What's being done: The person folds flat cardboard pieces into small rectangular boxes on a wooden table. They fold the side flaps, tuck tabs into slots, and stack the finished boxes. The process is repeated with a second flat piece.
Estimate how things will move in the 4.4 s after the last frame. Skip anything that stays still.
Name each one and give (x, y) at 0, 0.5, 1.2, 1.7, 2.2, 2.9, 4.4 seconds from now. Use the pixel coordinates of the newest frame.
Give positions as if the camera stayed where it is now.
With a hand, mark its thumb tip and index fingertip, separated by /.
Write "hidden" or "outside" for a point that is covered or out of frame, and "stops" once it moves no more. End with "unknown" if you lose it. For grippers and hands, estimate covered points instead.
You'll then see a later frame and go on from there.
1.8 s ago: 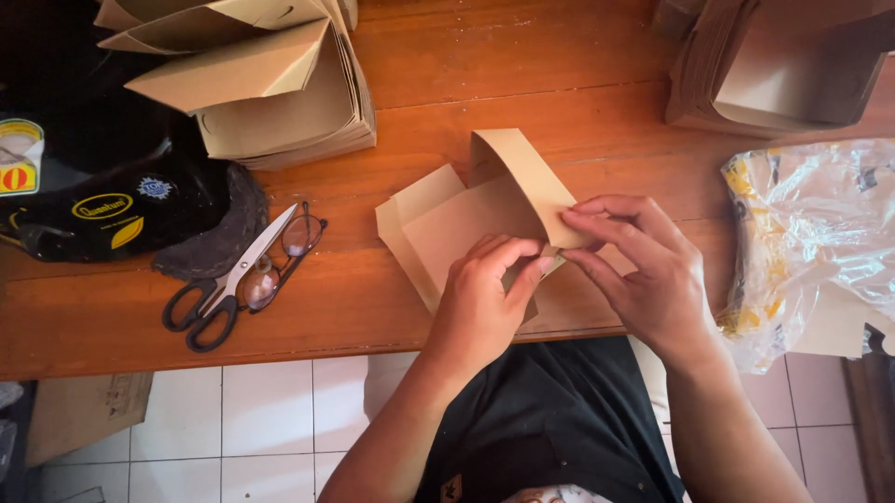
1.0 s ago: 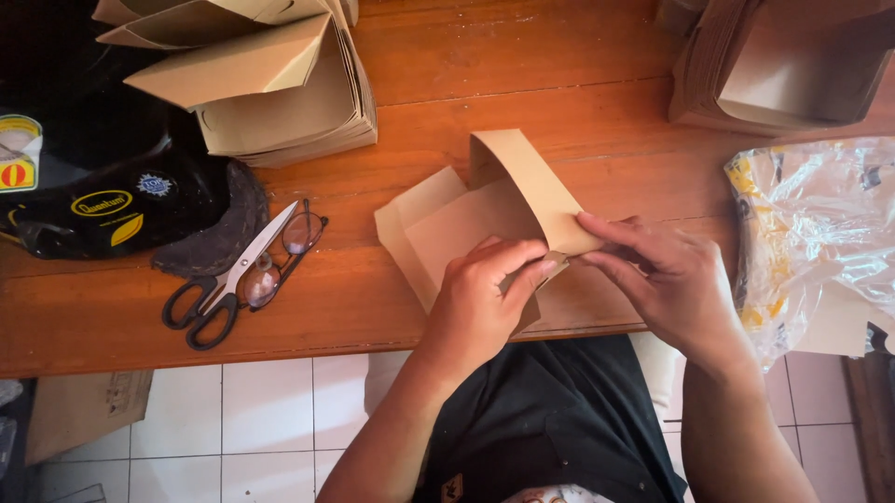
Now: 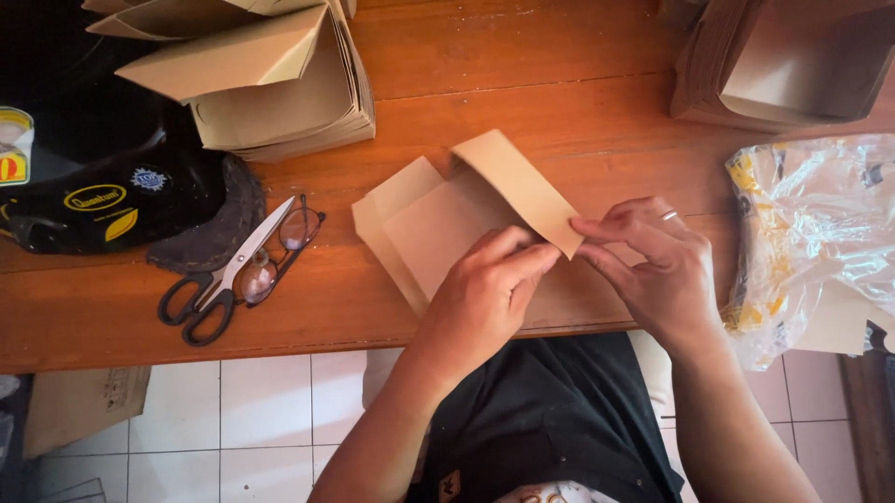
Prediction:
brown cardboard box with hinged lid: (464, 224) (461, 209) (511, 195) (525, 195) (494, 219) (477, 227) (475, 214)
left hand: (546, 264)/(558, 259) (518, 295)/(530, 300) (491, 268)/(501, 277) (532, 252)/(546, 218) (582, 241)/(564, 215) (559, 232)/(550, 228) (533, 246)/(542, 240)
right hand: (578, 245)/(578, 224) (568, 283)/(566, 267) (596, 151)/(608, 118) (629, 188)/(642, 201) (575, 241)/(591, 254) (601, 222)/(587, 213) (547, 242)/(559, 236)

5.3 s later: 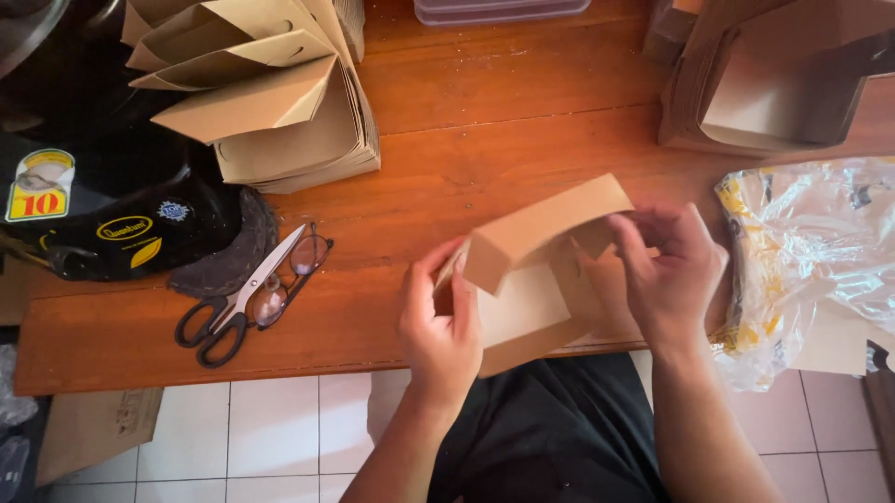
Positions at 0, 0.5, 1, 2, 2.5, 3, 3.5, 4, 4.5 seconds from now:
brown cardboard box with hinged lid: (531, 272) (564, 273) (558, 269) (561, 266) (566, 302) (534, 304) (534, 289) stops
left hand: (460, 266)/(458, 245) (511, 277)/(505, 272) (523, 300)/(522, 289) (524, 296)/(528, 286) (532, 303)/(517, 253) (444, 271)/(442, 221) (458, 234)/(449, 206) (461, 266)/(463, 220) (473, 268)/(481, 219)
right hand: (618, 214)/(641, 213) (565, 268)/(567, 275) (548, 302)/(551, 294) (552, 290)/(553, 279) (537, 296)/(548, 306) (539, 310)/(539, 286) (602, 219)/(584, 209) (578, 235)/(567, 203) (558, 248)/(537, 212)

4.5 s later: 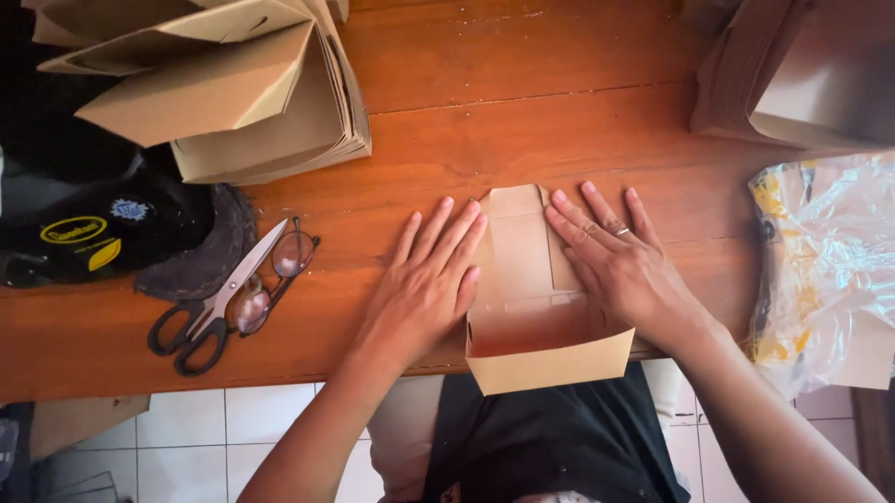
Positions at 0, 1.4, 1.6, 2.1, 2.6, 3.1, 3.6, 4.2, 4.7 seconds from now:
brown cardboard box with hinged lid: (538, 296) (535, 297) (548, 293) (563, 318) (583, 277) (643, 253) (848, 223) outside outside
left hand: (474, 274)/(484, 218) (462, 239)/(447, 219) (487, 283)/(486, 250) (508, 346)/(486, 335) (504, 307)/(485, 262) (552, 298)/(535, 249) (736, 340)/(711, 257) outside (886, 251)/outside
right hand: (569, 253)/(548, 213) (566, 278)/(578, 246) (610, 271)/(616, 266) (644, 321)/(648, 301) (626, 284)/(615, 261) (670, 278)/(676, 305) (878, 312)/outside outside outside

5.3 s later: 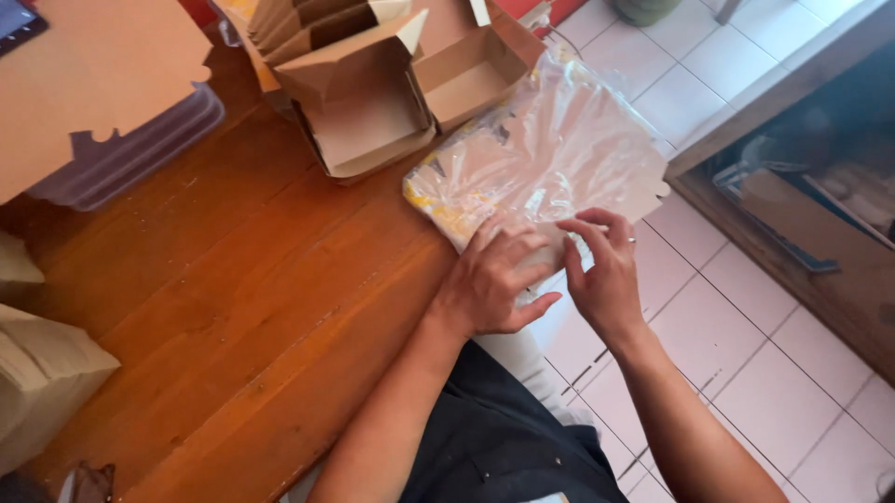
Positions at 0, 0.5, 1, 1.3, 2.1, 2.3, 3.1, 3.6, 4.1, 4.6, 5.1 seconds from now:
flat die-cut cardboard sheet: (545, 175) (545, 175) (547, 176) (542, 182) (626, 273) (632, 349) (283, 368) (311, 349) (308, 336) stops
left hand: (562, 296)/(553, 270) (545, 294)/(536, 269) (541, 272)/(537, 263) (550, 280)/(533, 266) (478, 309)/(505, 285) (485, 328)/(513, 328) (244, 492)/(226, 451) (239, 479)/(236, 469) (241, 453)/(229, 454) (241, 450)/(203, 456) (222, 452)/(205, 441)
right hand: (571, 241)/(561, 224) (611, 253)/(606, 230) (566, 259)/(563, 247) (568, 254)/(565, 250) (599, 332)/(609, 339) (614, 427)/(612, 407) (298, 459)/(304, 454) (327, 446)/(306, 420) (319, 441)/(305, 411) (297, 433)/(302, 418) (303, 456)/(283, 421)

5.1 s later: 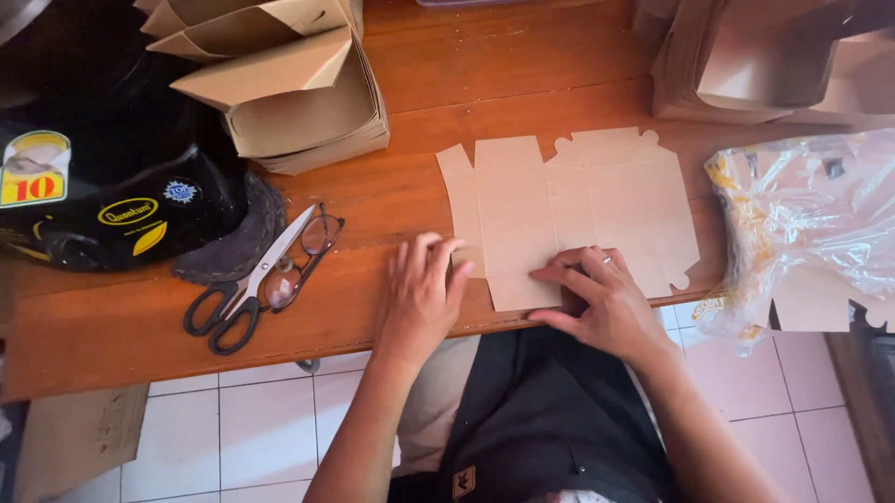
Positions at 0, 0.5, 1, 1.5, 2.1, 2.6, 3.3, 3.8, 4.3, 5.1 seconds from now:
flat die-cut cardboard sheet: (571, 221) (569, 219) (569, 202) (570, 206) (569, 206) (569, 206) (569, 206) (567, 205) (526, 207) (523, 215)
left hand: (469, 266)/(460, 248) (477, 289)/(479, 271) (506, 254)/(489, 249) (529, 290)/(522, 262) (450, 370)/(459, 360) (451, 360)/(441, 365) (351, 390)/(335, 404) (546, 291)/(549, 249) (492, 262)/(488, 262) (525, 258)/(514, 255)
right hand: (530, 313)/(536, 274) (546, 293)/(535, 274) (544, 254)/(551, 221) (549, 263)/(558, 213) (598, 350)/(600, 340) (619, 349)/(632, 342) (697, 356)/(717, 363) (566, 273)/(563, 264) (565, 301)/(550, 255) (555, 254)/(557, 240)

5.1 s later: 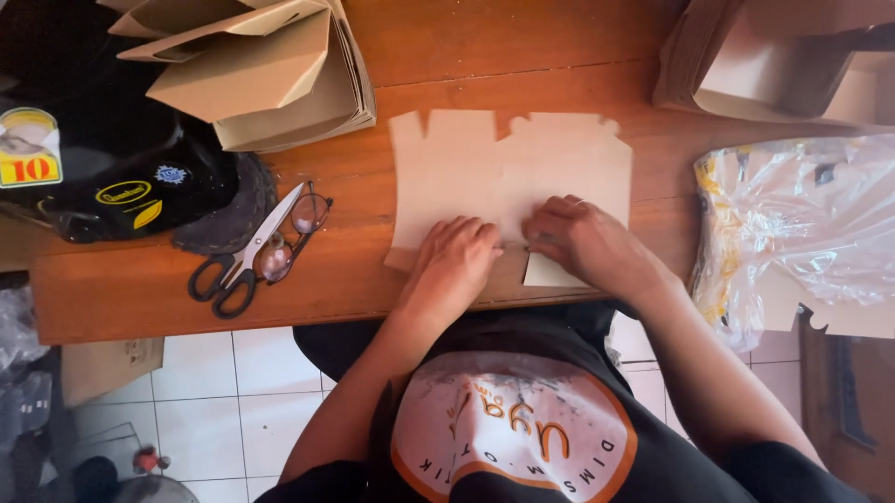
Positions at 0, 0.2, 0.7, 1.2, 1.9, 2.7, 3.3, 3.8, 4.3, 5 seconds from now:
flat die-cut cardboard sheet: (510, 193) (503, 195) (500, 193) (498, 197) (499, 192) (497, 195) (502, 185) (498, 188) (494, 186) (500, 210)
left hand: (500, 252)/(490, 248) (493, 254)/(483, 253) (517, 242)/(516, 237) (554, 288)/(539, 238) (546, 237)/(547, 219) (574, 267)/(556, 238) (575, 246)/(572, 249) (594, 281)/(589, 249) (590, 282)/(592, 236) (573, 291)/(582, 255)
right hand: (527, 252)/(531, 238) (521, 251)/(528, 242) (519, 237)/(529, 226) (563, 295)/(567, 223) (569, 254)/(569, 236) (584, 252)/(612, 209) (597, 256)/(598, 247) (599, 238)/(606, 217) (623, 252)/(643, 200) (606, 181)/(618, 149)

